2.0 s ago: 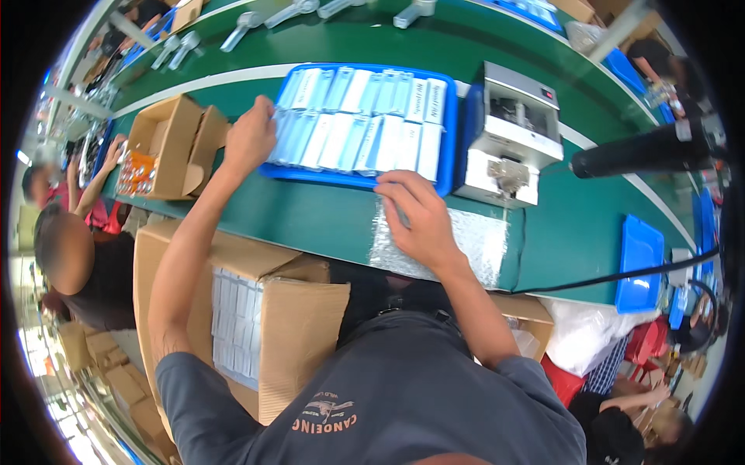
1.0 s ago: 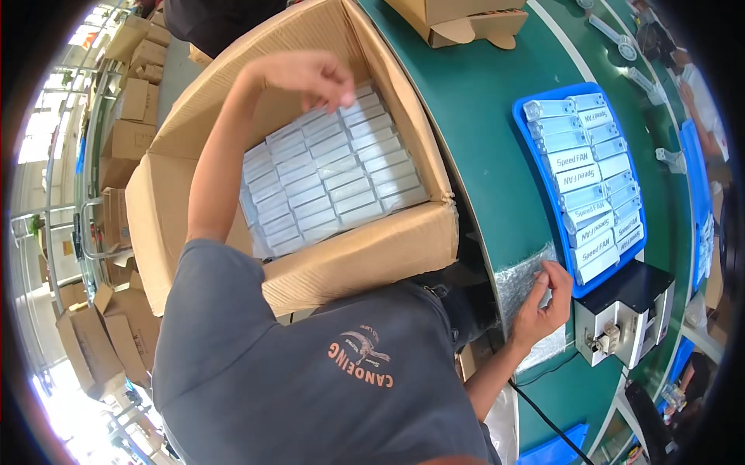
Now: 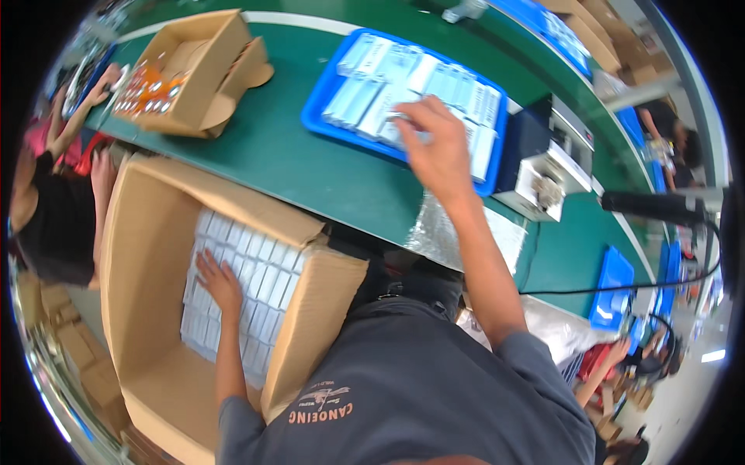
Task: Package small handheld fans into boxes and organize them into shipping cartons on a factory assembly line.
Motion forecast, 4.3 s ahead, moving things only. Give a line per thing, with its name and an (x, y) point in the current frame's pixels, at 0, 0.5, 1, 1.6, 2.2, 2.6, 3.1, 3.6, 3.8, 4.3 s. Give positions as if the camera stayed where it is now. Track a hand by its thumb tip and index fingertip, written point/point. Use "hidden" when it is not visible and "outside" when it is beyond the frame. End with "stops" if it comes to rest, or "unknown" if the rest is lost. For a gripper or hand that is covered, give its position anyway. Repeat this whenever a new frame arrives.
light blue fan handle: (377, 113) (350, 93) (361, 67) (379, 47) stops
translucent plastic liner sheet: (248, 294) (248, 294) (248, 294) (248, 294) (224, 296) (213, 264) (536, 306) (446, 362) stops
left hand: (223, 263)/(205, 250) (233, 262)/(209, 248) (232, 264)/(208, 250) (231, 264)/(208, 250) (199, 248)/(208, 246) (188, 248)/(193, 204) (388, 302)/(419, 263) (497, 305)/(499, 297) (505, 283)/(512, 280) (370, 286)/(384, 271)
right hand: (399, 124)/(397, 112) (353, 120)/(358, 111) (365, 95)/(368, 84) (377, 66)/(387, 60) (437, 187)/(425, 179) (288, 367)/(260, 259) (472, 347)/(452, 256) (426, 381)/(428, 378) (406, 388)/(410, 388) (440, 335)/(443, 343)

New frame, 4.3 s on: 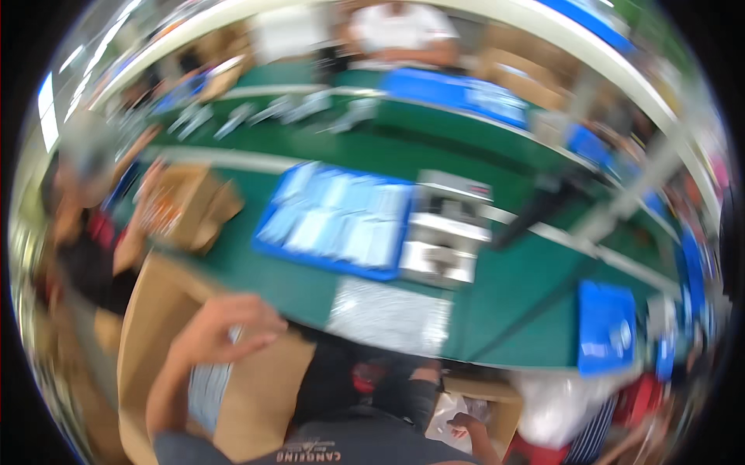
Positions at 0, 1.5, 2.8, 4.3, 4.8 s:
bunch of light blue fan handles: hidden (275, 340) (276, 339) (263, 358) (204, 324)
left hand: (272, 344)/(279, 334) (292, 353)/(282, 329) (279, 340)/(270, 338) (248, 355)/(265, 341) (179, 318)/(212, 295)
right hand: (444, 424)/(449, 431) (380, 372)/(383, 364) (395, 374)/(399, 368) (299, 366)/(287, 353) (218, 349)/(233, 302)

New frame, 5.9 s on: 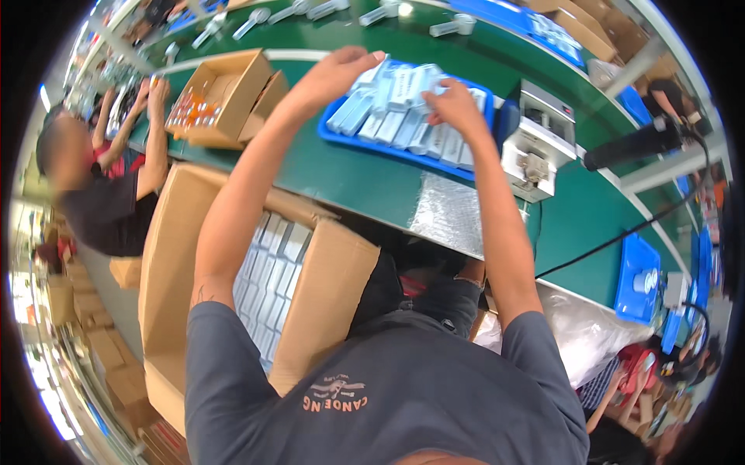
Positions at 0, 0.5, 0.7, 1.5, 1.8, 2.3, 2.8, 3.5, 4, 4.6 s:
bunch of light blue fan handles: (271, 231) (271, 231) (271, 231) (280, 230) (274, 226) (255, 219) (458, 103) (440, 112) stops
left hand: (384, 55)/(372, 58) (287, 232)/(271, 219) (310, 250)/(277, 215) (298, 244)/(272, 225) (274, 233)/(266, 220) (256, 179)/(283, 187) (457, 126)/(420, 79) (433, 119)/(395, 59) (256, 245)/(244, 239) (253, 235)/(238, 221)
right hand: (421, 93)/(436, 85) (476, 109)/(482, 96) (453, 168)/(455, 144) (447, 194)/(445, 179) (450, 193)/(448, 180) (424, 207)/(420, 193) (423, 194)/(421, 183) (428, 211)/(426, 202) (453, 213)/(448, 205) (442, 222)/(439, 212)

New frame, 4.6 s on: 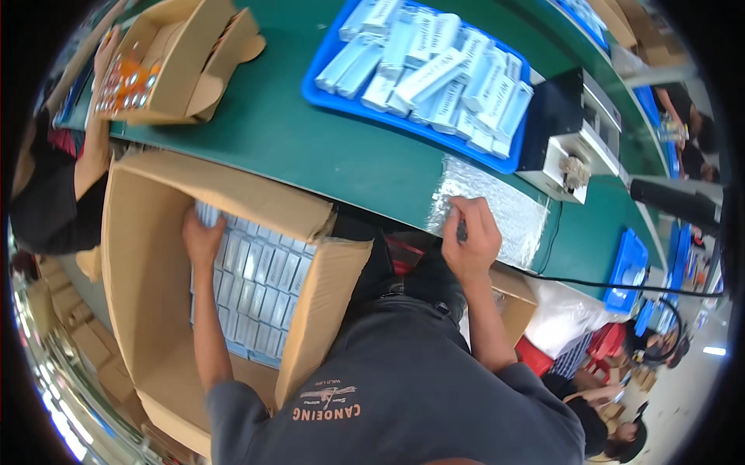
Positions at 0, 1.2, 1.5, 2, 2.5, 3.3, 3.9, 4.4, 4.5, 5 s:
bunch of light blue fan handles: (209, 214) (357, 34) (375, 38) (362, 59) stops
left hand: (218, 216)/(198, 202) (361, 62)/(315, 42) (385, 71)/(330, 40) (177, 146)/(203, 153) (256, 262)/(221, 230) (264, 244)/(228, 210) (254, 267)/(221, 237) (259, 257)/(230, 225) stops
right hand: (455, 214)/(454, 202) (446, 215)/(446, 208) (450, 214)/(449, 209) (459, 212)/(454, 205) (460, 207)/(452, 200) (469, 210)/(463, 201) (440, 228)/(438, 217) (455, 216)/(448, 207) stops

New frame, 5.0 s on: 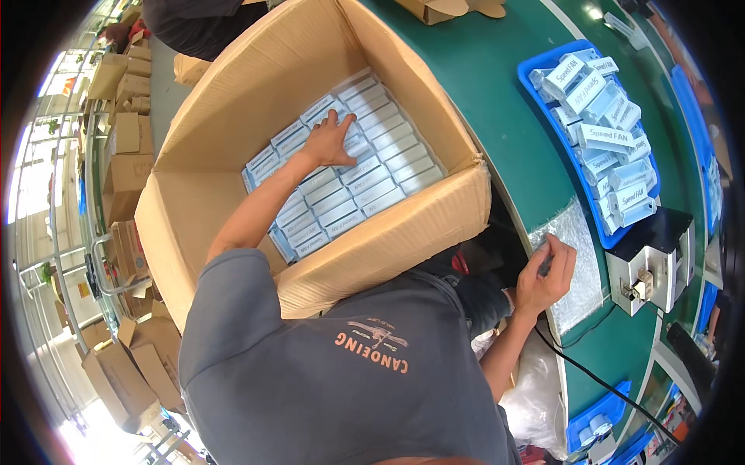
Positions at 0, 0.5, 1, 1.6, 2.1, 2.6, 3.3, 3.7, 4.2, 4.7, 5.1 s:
bunch of light blue fan handles: (350, 137) (349, 141) (348, 129) (300, 132) (674, 139) (664, 151) (692, 197) (649, 206) (645, 89) (635, 98) (632, 101)
left hand: (351, 160)/(354, 119) (338, 156)/(346, 120) (342, 142)/(352, 115) (251, 125)/(315, 104) (640, 122)/(629, 110) (654, 137)/(639, 116) (679, 195)/(668, 170) (635, 216)/(640, 190) (643, 107)/(639, 99) (631, 114)/(622, 85) (633, 100)/(629, 87)
right hand: (547, 248)/(549, 237) (553, 248)/(560, 234) (557, 255)/(587, 227) (533, 243)/(534, 230) (541, 240)/(541, 229) (541, 237)/(541, 226) (605, 259)/(633, 239) (622, 221)/(632, 208) (656, 182)/(662, 173) (637, 150)/(645, 158) (592, 197)/(603, 169)

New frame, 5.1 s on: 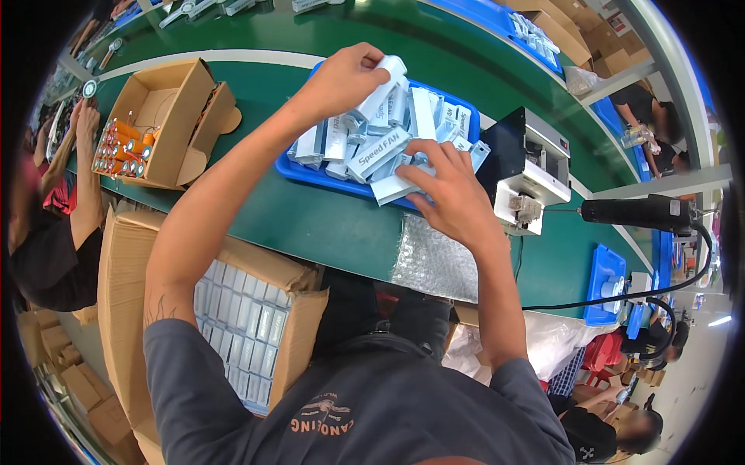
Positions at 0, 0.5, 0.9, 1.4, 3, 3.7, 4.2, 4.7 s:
bunch of light blue fan handles: (381, 87) (384, 108) (384, 108) (384, 108) hidden hidden hidden hidden
pair of round fan heads: hidden hidden hidden (627, 303) (615, 282) (618, 276) (551, 248) (551, 248)
pair of round fan heads: hidden hidden hidden hidden hidden hidden (622, 302) (613, 277)
left hand: (387, 78)/(378, 65) (388, 75)/(383, 56) (379, 73)/(380, 56) (366, 79)/(368, 62) (356, 81)/(369, 72) (361, 87)/(373, 75) (353, 84)/(367, 74) (314, 68)/(324, 62)
right hand: (416, 199)/(403, 173) (459, 125)/(479, 111) (460, 171)/(478, 158) (440, 257)/(441, 252) (605, 278)/(623, 279) (608, 267)/(621, 271) (582, 257)/(602, 242) (610, 266)/(619, 275)

